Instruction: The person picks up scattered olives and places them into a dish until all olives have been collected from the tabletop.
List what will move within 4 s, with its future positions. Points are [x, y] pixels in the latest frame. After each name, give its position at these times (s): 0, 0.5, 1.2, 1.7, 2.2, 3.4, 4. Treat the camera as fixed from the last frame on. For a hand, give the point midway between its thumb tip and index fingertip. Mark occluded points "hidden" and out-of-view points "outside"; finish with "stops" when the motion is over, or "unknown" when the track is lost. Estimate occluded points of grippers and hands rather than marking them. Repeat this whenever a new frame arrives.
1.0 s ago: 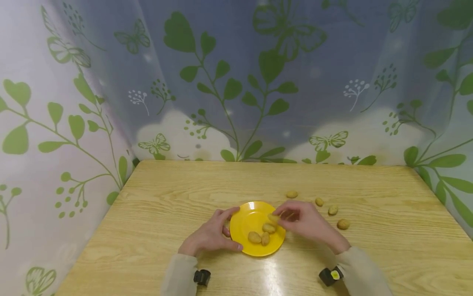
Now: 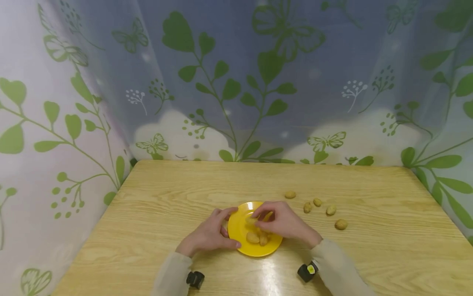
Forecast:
yellow-green olive: [251, 221] [248, 227] stops
right hand: [253, 218] [249, 222] [247, 225] [250, 222] [263, 214] [296, 214] [318, 214]

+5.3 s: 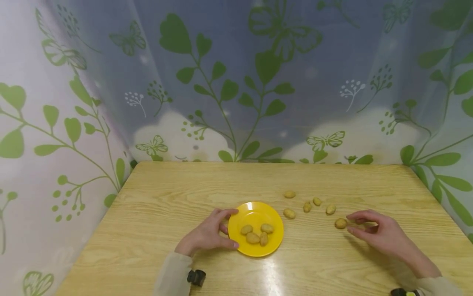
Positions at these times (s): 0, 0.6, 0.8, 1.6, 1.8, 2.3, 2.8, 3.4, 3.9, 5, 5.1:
yellow-green olive: [341, 223] [341, 223] [341, 223] [342, 225] [342, 226] [340, 224] [330, 223] [314, 220] [302, 219] [275, 215] [273, 216]
right hand: [342, 219] [338, 219] [337, 220] [337, 222] [338, 223] [334, 222] [325, 221] [311, 217] [300, 217] [274, 214] [272, 214]

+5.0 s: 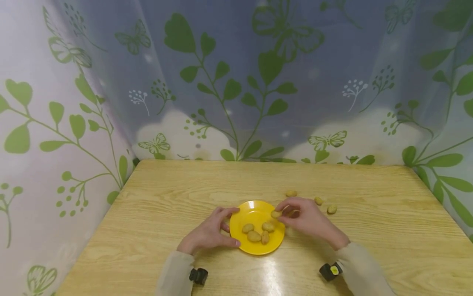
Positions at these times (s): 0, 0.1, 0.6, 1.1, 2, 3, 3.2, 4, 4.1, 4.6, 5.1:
yellow-green olive: [276, 214] [274, 214] [264, 214] [257, 215] [248, 218] stops
right hand: [275, 213] [273, 212] [264, 213] [256, 214] [250, 217] [254, 212] [259, 209] [281, 207] [284, 207] [291, 210] [291, 214]

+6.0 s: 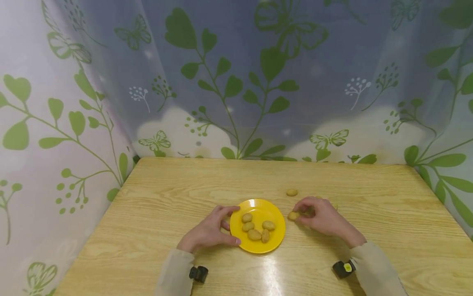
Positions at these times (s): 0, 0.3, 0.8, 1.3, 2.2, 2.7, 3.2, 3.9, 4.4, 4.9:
yellow-green olive: [293, 215] [294, 216] [291, 213] [281, 210] [265, 209] [257, 210] [254, 210] stops
right hand: [292, 213] [292, 213] [291, 211] [281, 209] [264, 208] [258, 208] stops

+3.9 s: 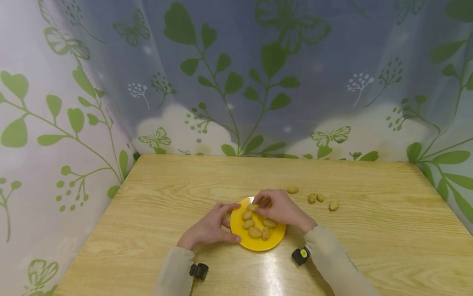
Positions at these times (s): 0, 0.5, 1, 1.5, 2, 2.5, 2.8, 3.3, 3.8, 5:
right hand: [253, 206] [253, 206] [256, 205] [262, 206] [269, 207] [277, 206] [283, 207] [293, 209] [307, 209] [329, 203]

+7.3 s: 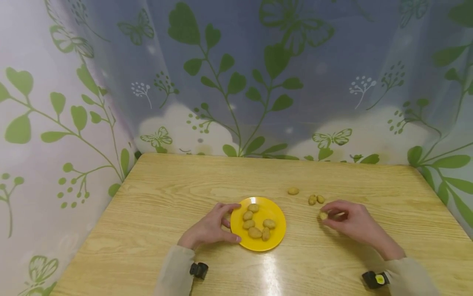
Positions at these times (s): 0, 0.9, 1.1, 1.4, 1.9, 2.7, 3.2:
yellow-green olive: [324, 215] [302, 211] [299, 211] [293, 210] [284, 212] [270, 214] [262, 216]
right hand: [318, 213] [297, 209] [294, 209] [289, 209] [281, 210] [268, 212] [260, 215]

